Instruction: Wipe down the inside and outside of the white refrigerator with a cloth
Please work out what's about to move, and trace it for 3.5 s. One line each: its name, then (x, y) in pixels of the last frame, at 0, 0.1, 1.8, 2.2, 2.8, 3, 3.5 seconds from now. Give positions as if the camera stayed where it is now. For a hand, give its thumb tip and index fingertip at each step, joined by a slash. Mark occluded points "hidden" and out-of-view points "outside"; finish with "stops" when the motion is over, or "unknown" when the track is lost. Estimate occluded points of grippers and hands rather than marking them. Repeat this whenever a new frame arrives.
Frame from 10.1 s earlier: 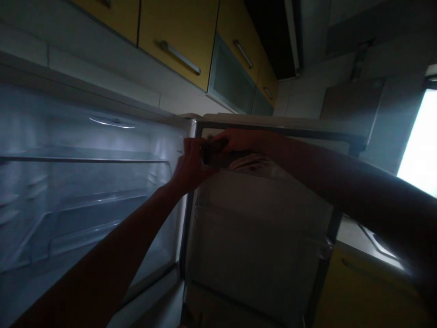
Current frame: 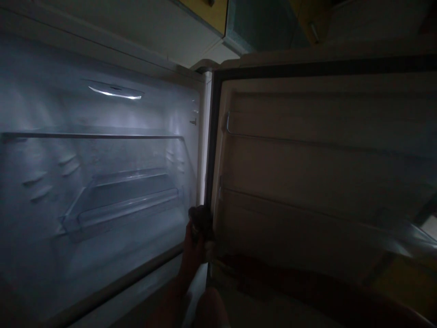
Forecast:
dark patterned cloth: (201, 223) (204, 207) (205, 154) (215, 76) (201, 238) (203, 200) (201, 243)
white refrigerator door: (321, 205) (321, 207) (313, 193) (315, 195) (319, 199) (319, 198) (313, 191)
left hand: (203, 227)/(196, 216) (203, 211)/(195, 200) (206, 161)/(202, 150) (213, 98)/(207, 75) (203, 242)/(203, 230) (201, 200)/(198, 192) (204, 246)/(201, 234)

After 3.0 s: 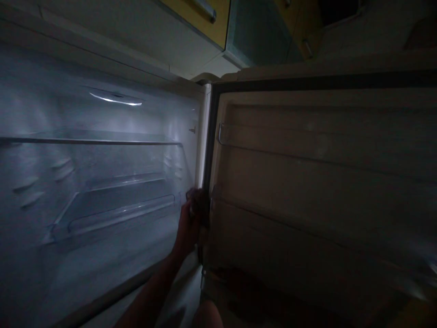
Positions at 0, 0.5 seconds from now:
dark patterned cloth: (199, 208) (196, 253)
white refrigerator door: (318, 210) (312, 201)
left hand: (197, 208)/(194, 199) (199, 256)/(196, 244)

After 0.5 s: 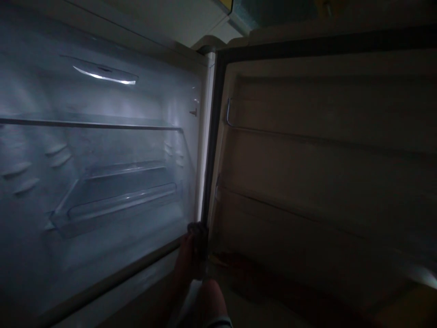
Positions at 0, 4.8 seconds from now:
dark patterned cloth: (199, 241) (201, 198)
left hand: (202, 243)/(199, 232) (198, 194)/(197, 183)

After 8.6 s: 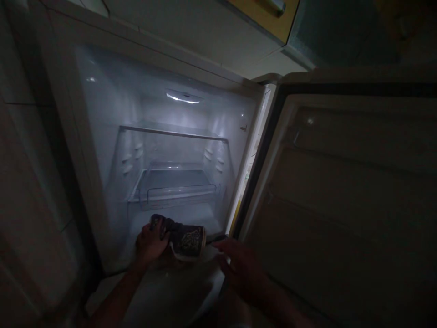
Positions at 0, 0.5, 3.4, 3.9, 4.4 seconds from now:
dark patterned cloth: (181, 240) (164, 232) hidden hidden (192, 214)
left hand: (162, 230)/(157, 221) (132, 270)/(136, 248) unknown
right hand: (216, 256)/(209, 246) (136, 249)/(142, 227) (190, 226)/(189, 227) stops

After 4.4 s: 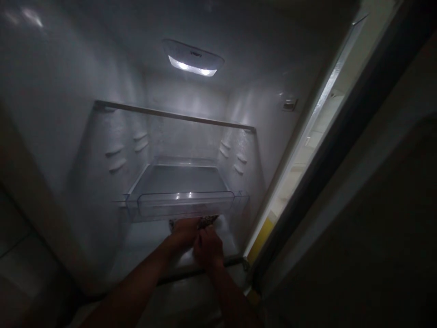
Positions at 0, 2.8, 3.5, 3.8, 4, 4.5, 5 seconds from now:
dark patterned cloth: (201, 222) hidden (161, 202) (171, 242) (156, 235) (188, 231) (179, 223)
right hand: (200, 237)/(198, 237) (203, 237)/(200, 237) (202, 235)/(200, 234) (201, 236)/(200, 234) (201, 236)/(200, 234) (203, 235)/(202, 233) (198, 233)/(202, 219)

